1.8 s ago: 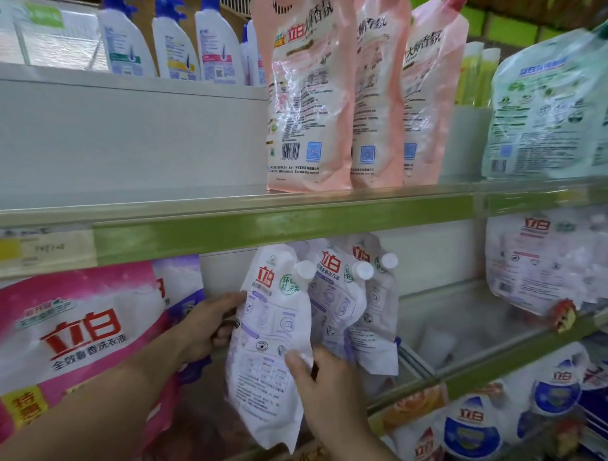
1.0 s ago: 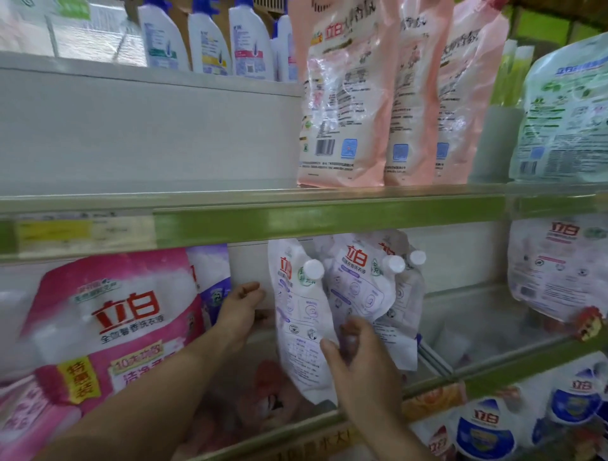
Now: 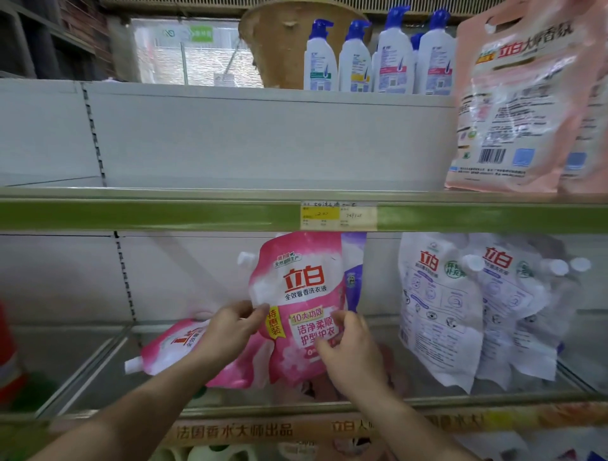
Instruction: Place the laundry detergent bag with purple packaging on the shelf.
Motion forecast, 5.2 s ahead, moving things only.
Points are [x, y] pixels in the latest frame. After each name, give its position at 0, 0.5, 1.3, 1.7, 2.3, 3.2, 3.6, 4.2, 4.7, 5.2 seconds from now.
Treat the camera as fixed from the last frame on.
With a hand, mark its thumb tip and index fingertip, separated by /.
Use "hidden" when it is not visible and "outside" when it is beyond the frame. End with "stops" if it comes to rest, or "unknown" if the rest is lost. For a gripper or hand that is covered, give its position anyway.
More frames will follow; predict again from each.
pink and white detergent pouch: [299, 304] [358, 330] [384, 318] [387, 329] outside outside outside outside outside outside
left hand: [267, 301]/[267, 315] [374, 311]/[374, 340] [354, 280]/[349, 297] [345, 284]/[341, 295] [590, 377]/[586, 402] outside outside outside outside outside
right hand: [315, 332]/[330, 311] [348, 337]/[357, 317] [407, 321]/[402, 331] [427, 324]/[417, 334] outside outside outside outside outside outside

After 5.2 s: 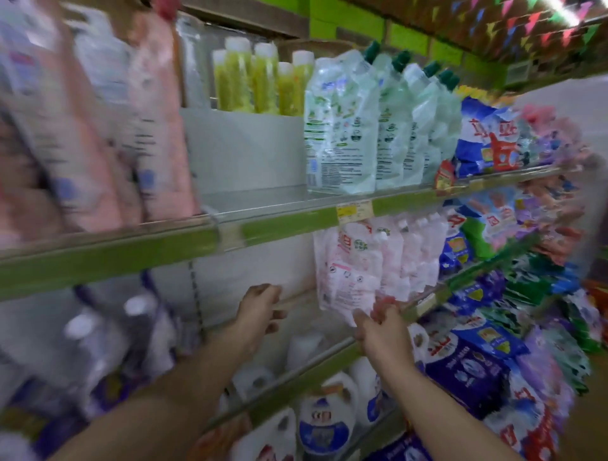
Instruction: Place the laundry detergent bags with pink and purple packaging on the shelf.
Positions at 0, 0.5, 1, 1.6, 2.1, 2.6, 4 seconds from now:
left hand: [278, 287]/[278, 290] outside outside outside outside outside outside
right hand: [350, 310]/[364, 302] [84, 435]/[107, 415] outside outside outside outside outside

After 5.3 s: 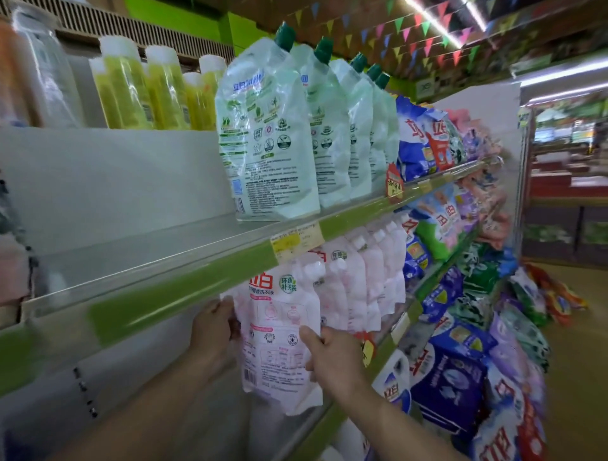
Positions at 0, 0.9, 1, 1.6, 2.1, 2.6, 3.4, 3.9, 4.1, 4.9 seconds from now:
left hand: [230, 300]/[239, 310] [183, 399]/[180, 381] outside/[129, 451] unknown
right hand: [302, 324]/[302, 354] [292, 441]/[303, 400] outside/[271, 444] unknown

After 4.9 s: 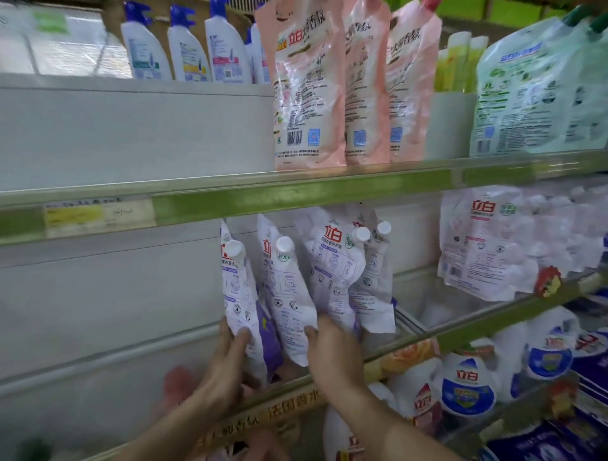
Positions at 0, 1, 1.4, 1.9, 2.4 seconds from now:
purple and white detergent pouch: [247, 304] [237, 303] stops
purple and white detergent pouch: [333, 271] [331, 280] [332, 288] stops
left hand: [245, 326]/[245, 315] [279, 354]/[242, 303] [271, 354]/[240, 305] [276, 356]/[246, 304] [294, 366]/[243, 315]
right hand: [307, 320]/[312, 323] [339, 309]/[342, 294] [368, 281]/[379, 271] [382, 278]/[375, 285] [389, 302]/[400, 291]

